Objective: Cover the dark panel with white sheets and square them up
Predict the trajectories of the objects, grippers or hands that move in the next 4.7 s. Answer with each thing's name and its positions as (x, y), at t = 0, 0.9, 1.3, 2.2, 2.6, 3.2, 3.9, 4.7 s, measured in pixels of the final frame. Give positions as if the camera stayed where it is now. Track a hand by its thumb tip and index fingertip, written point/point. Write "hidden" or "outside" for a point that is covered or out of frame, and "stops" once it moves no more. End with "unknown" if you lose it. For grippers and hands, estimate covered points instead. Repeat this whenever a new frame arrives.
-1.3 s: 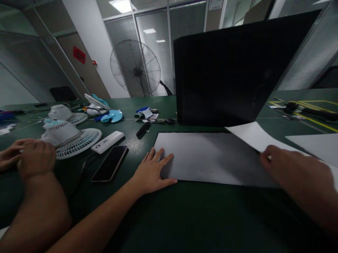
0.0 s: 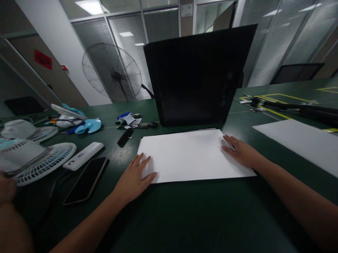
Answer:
translucent white sheet: (304, 142) (304, 142) (312, 144) (190, 153) (185, 153) (188, 153) hidden hidden
translucent white sheet: hidden hidden hidden (282, 139) (282, 139) (322, 152) (233, 155) (181, 154)
left hand: (156, 173)/(149, 157) (150, 173)/(151, 158) (146, 174)/(150, 158) (151, 170)/(146, 156) (143, 167)/(147, 157) (151, 169)/(147, 157) (145, 162)/(145, 155) (144, 166)/(146, 156)
right hand: (223, 146)/(223, 137) (254, 134)/(264, 127) (273, 137)/(274, 138) (200, 159)/(201, 140) (226, 147)/(235, 154) (269, 141)/(280, 143) (204, 164)/(202, 161) (228, 148)/(238, 155)

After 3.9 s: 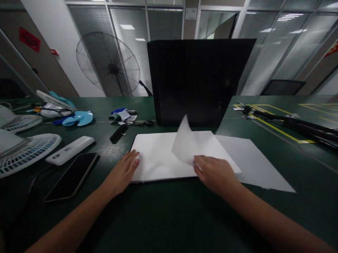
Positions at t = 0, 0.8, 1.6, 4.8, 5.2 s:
dark flat panel: hidden hidden hidden (197, 172) (189, 161)
translucent white sheet: (230, 158) (179, 155) (179, 155) hidden (244, 160)
left hand: (139, 160)/(139, 154) (138, 164)/(140, 155) (140, 165)/(139, 154) (159, 197)/(173, 180) (171, 204)/(177, 173)
right hand: (198, 166)/(196, 162) (221, 152)/(230, 159) (198, 179)/(191, 165) unknown

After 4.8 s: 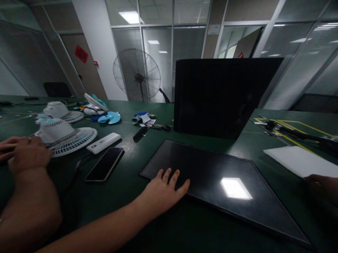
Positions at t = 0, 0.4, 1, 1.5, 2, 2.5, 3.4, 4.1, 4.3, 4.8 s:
dark flat panel: (214, 179) (207, 167) (207, 167) (207, 167) hidden hidden hidden hidden hidden hidden
opaque white sheet: hidden hidden hidden hidden (309, 170) (309, 170) (309, 170) (302, 164) (286, 166) (225, 169)
translucent white sheet: hidden hidden (323, 172) (324, 173) (224, 173) (212, 168) (207, 168) (207, 168) (207, 168) hidden
translucent white sheet: hidden (267, 177) (207, 167) (207, 168) hidden hidden hidden hidden hidden hidden
left hand: (175, 196)/(189, 183) (188, 204)/(194, 176) (176, 191)/(181, 174) (175, 189)/(180, 174) (176, 180)/(175, 157) (167, 167)/(165, 160) (165, 170)/(164, 158) (165, 170)/(164, 158) (166, 169)/(164, 158) (171, 168)/(164, 155)

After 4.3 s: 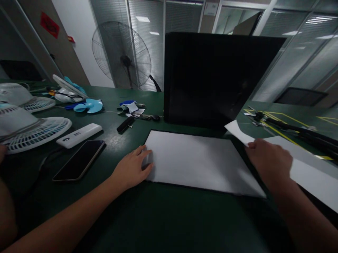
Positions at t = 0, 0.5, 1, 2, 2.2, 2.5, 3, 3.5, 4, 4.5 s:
translucent white sheet: hidden (307, 165) (307, 165) (222, 164) (217, 166) (201, 164) (194, 159) (195, 157) (199, 159) (198, 153)
opaque white sheet: (290, 162) (217, 164) (195, 160) hidden hidden hidden hidden hidden hidden hidden
left hand: (152, 164)/(151, 151) (158, 163)/(151, 148) (152, 166)/(154, 151) (155, 158)/(153, 153) (156, 162)/(149, 149) (152, 163)/(151, 150) (157, 166)/(148, 149) (156, 166)/(152, 150) (157, 166)/(153, 148) (162, 176)/(168, 167)
right hand: (247, 146)/(251, 149) (177, 192)/(174, 177) (248, 148)/(258, 142) (180, 181)/(179, 177) (178, 188)/(172, 175) (229, 155)/(234, 159) (228, 154)/(233, 158) (207, 174)/(204, 155) (195, 189)/(194, 184) (202, 185)/(195, 179)

